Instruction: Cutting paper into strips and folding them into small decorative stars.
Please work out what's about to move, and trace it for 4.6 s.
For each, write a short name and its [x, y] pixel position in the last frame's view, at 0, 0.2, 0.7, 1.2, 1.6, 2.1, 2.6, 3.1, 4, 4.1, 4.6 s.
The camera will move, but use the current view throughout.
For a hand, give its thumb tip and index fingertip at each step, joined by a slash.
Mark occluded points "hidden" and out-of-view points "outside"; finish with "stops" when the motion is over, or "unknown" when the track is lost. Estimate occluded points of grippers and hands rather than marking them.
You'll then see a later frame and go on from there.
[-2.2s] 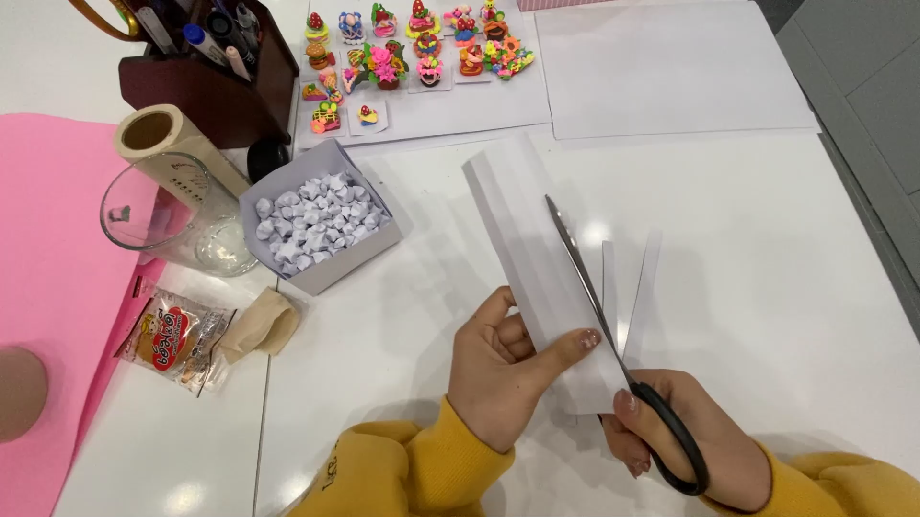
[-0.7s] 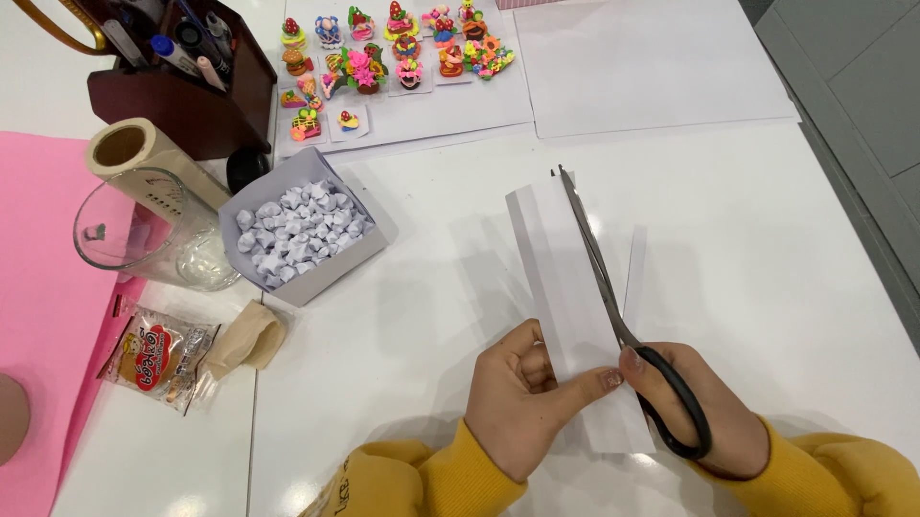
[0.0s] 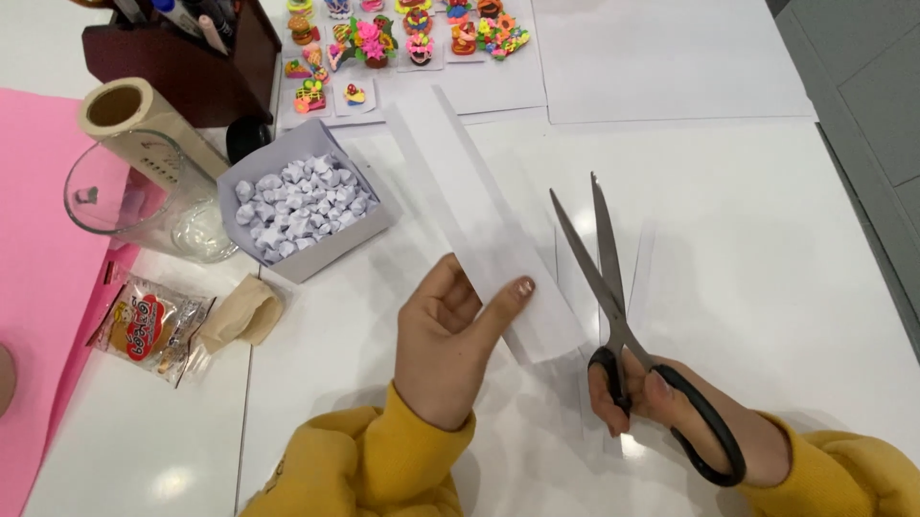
black-handled scissors: [622, 337] [601, 367] [597, 382] [594, 376] [595, 377] [595, 374] [601, 371] [609, 367] [623, 351] [623, 351] [633, 336]
long white piece of paper: [482, 224] [437, 200] [450, 211] [452, 217] [448, 218] [467, 226] [494, 241] [525, 261] [562, 281] [563, 281] [592, 315]
left hand: [525, 286]/[510, 262] [492, 267]/[471, 241] [508, 273]/[483, 256] [496, 267]/[458, 307] [495, 267]/[472, 285] [518, 282]/[461, 308] [541, 301]/[526, 265] [565, 318]/[550, 277] [602, 355]/[584, 306] [601, 353]/[583, 306] [628, 376]/[601, 328]
right hand: [656, 368]/[599, 406] [639, 414]/[587, 441] [591, 396]/[589, 437] [597, 428]/[613, 449] [590, 428]/[617, 450] [594, 417]/[616, 447] [597, 408]/[619, 446] [601, 402]/[619, 439] [613, 383]/[638, 437] [615, 381]/[639, 430] [628, 365]/[653, 408]

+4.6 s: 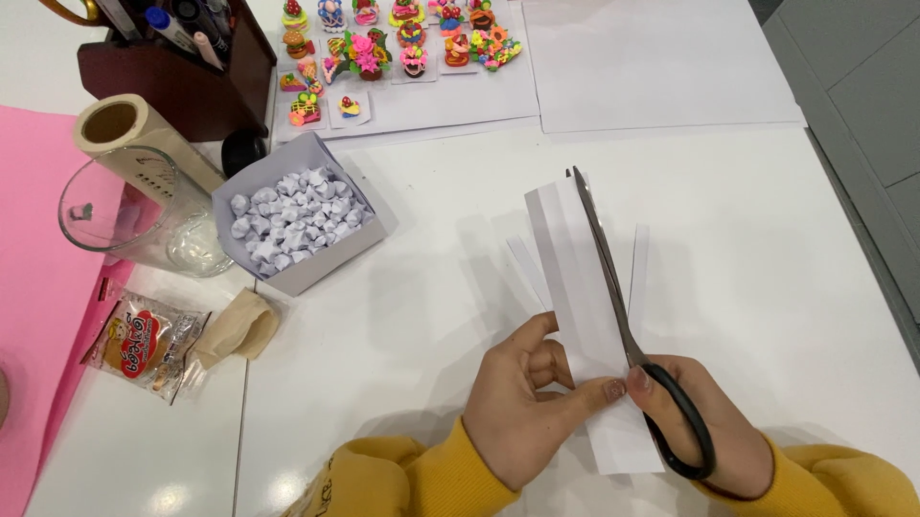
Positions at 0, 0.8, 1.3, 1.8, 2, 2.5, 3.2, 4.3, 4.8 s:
black-handled scissors: [630, 342] [595, 373] [590, 382] [594, 372] [604, 367] [597, 379] [592, 381] [590, 380] [598, 375]
long white piece of paper: [588, 322] [476, 225] [521, 207] [504, 188] [476, 176] [443, 179] [461, 199] [479, 213] [510, 234]
left hand: [624, 383]/[597, 334] [483, 281]/[449, 224] [518, 297]/[498, 285] [509, 295]/[502, 276] [495, 285]/[486, 273] [486, 273]/[477, 263] [496, 283]/[481, 267] [511, 292]/[488, 265] [542, 313]/[519, 279]
right hand: [626, 371]/[652, 413] [620, 421]/[581, 444] [612, 429]/[569, 447] [616, 416]/[573, 440] [631, 391]/[574, 427] [625, 432]/[574, 438] [593, 430]/[594, 450] [583, 425]/[610, 452] [593, 411]/[612, 453]

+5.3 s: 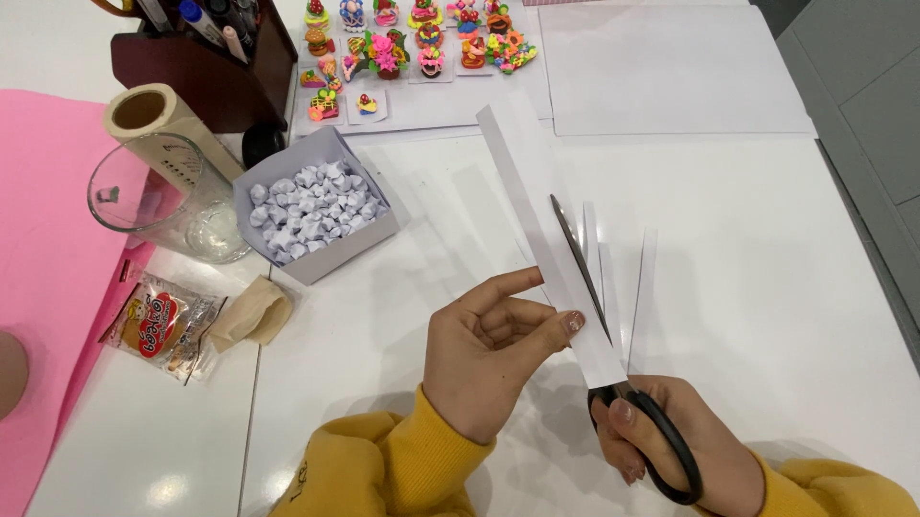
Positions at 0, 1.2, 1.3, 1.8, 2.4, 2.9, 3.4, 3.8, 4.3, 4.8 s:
black-handled scissors: [615, 368] [645, 337] [645, 337] [648, 335] [617, 350] [603, 381] stops
long white piece of paper: [548, 247] [612, 295] [613, 295] [624, 307] [474, 208] [457, 193] [469, 204] [467, 208] [463, 204] [483, 217]
left hand: [576, 319]/[553, 282] [630, 367]/[603, 317] [633, 370]/[606, 318] [641, 382]/[626, 361] [514, 280]/[496, 266] [492, 268]/[457, 224] [509, 273]/[471, 230] [507, 275]/[467, 228] [504, 274]/[463, 228] [521, 288]/[480, 242]
right hand: [602, 398]/[632, 446] [639, 355]/[642, 431] [641, 356]/[643, 433] [638, 349]/[661, 408] [647, 392]/[605, 428] [609, 434]/[603, 449] [600, 434]/[602, 457] [596, 426]/[614, 451] [589, 431]/[611, 455] [590, 426]/[609, 448]

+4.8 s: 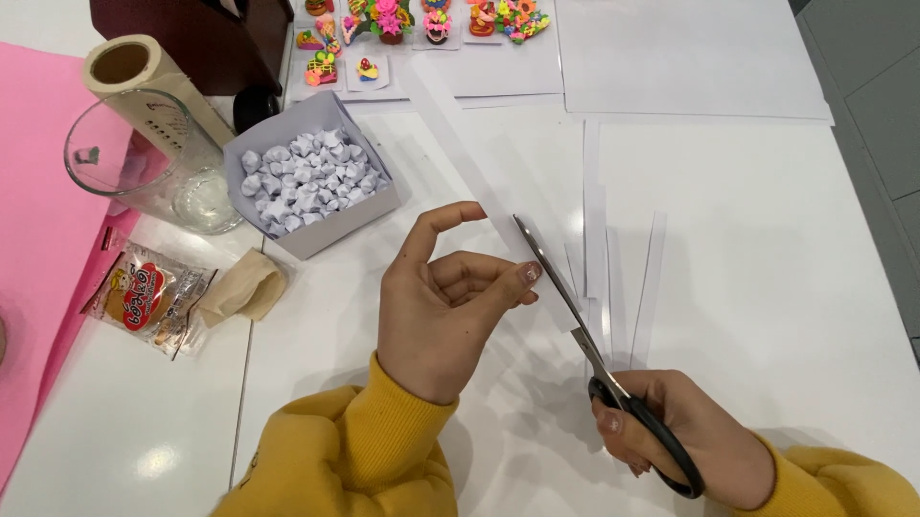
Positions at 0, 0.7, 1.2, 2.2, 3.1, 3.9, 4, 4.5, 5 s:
black-handled scissors: [599, 369] [603, 362] [607, 361] [609, 363] [602, 370] [612, 359] [613, 360] [621, 351] [640, 317]
long white piece of paper: [494, 194] [509, 213] [523, 227] [538, 253] [551, 279] [581, 300] [582, 301] [596, 314] [570, 319]
left hand: [533, 271]/[489, 220] [549, 287]/[505, 227] [567, 299]/[523, 236] [524, 245]/[527, 261] [515, 232]/[506, 283] [556, 251]/[548, 303] [557, 254]/[546, 304] [574, 262]/[558, 308] [533, 235]/[529, 278]
right hand: [592, 413]/[610, 434] [592, 402]/[619, 430] [600, 399]/[623, 434] [604, 400]/[624, 438] [592, 407]/[604, 440] [598, 390]/[606, 430] [593, 391]/[613, 431] [599, 378]/[617, 447] [617, 341]/[654, 398]

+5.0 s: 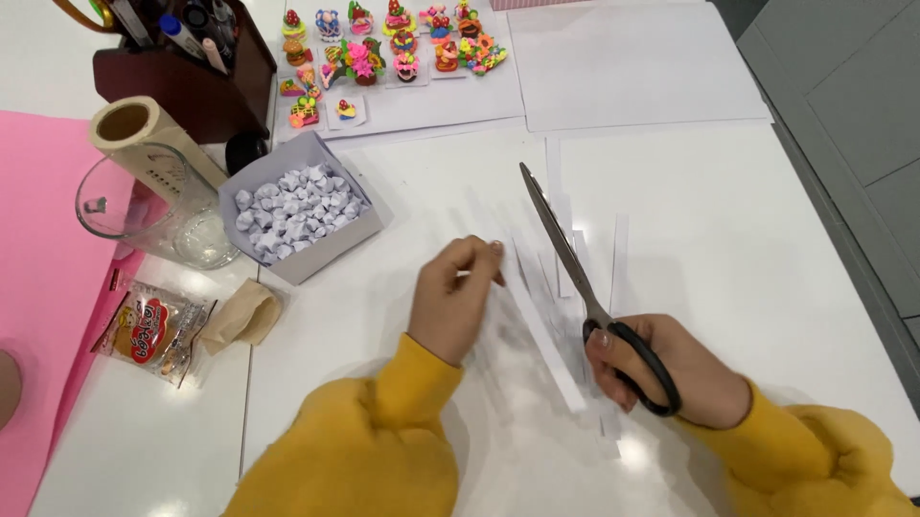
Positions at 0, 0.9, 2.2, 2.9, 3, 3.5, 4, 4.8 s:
black-handled scissors: [597, 310] [687, 155] [698, 155] stops
long white piece of paper: [535, 319] [497, 266] [525, 285] [576, 323] [579, 326] [577, 322] [592, 313] [659, 225]
left hand: [495, 245]/[494, 284] [530, 221]/[510, 216] unknown
right hand: [582, 336]/[621, 386] [695, 181]/[709, 161] [609, 223]/[609, 206] [617, 234]/[614, 234] [619, 236]/[615, 234] [624, 235]/[621, 237] [615, 243]/[612, 241] [610, 243]/[627, 231]

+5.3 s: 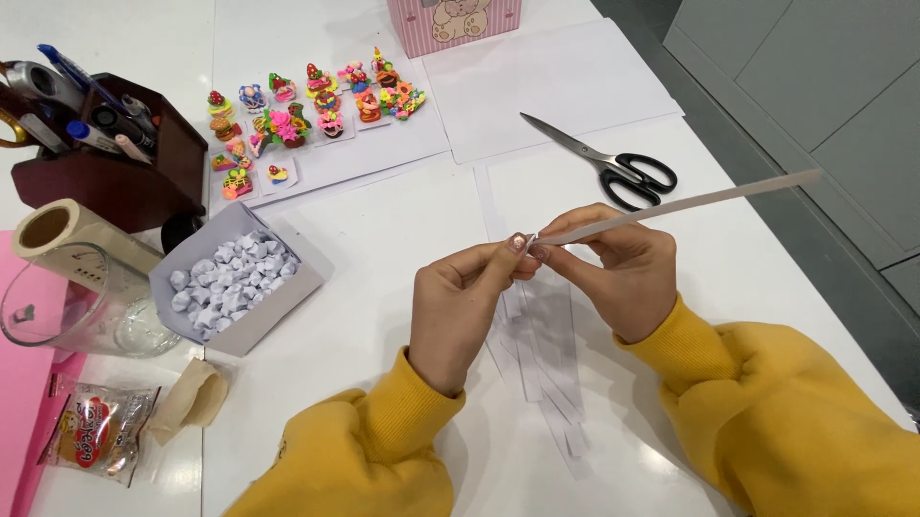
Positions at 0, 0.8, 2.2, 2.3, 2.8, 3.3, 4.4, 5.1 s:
long white piece of paper: [668, 207] [583, 282] [621, 234] [624, 229] [618, 226] [604, 242] [610, 237] [590, 262]
left hand: [527, 244]/[532, 244] [525, 245]/[520, 221] [515, 256]/[514, 224] [512, 257]/[518, 221] [524, 249]/[518, 227] [509, 244]/[504, 224] [532, 259]/[520, 230] [517, 259]/[529, 236]
right hand: [535, 257]/[544, 240] [542, 265]/[555, 238] [527, 260]/[544, 237] [529, 254]/[543, 234] [534, 252]/[541, 233] [541, 242]/[543, 231] [547, 244]/[555, 223] [530, 260]/[538, 237]

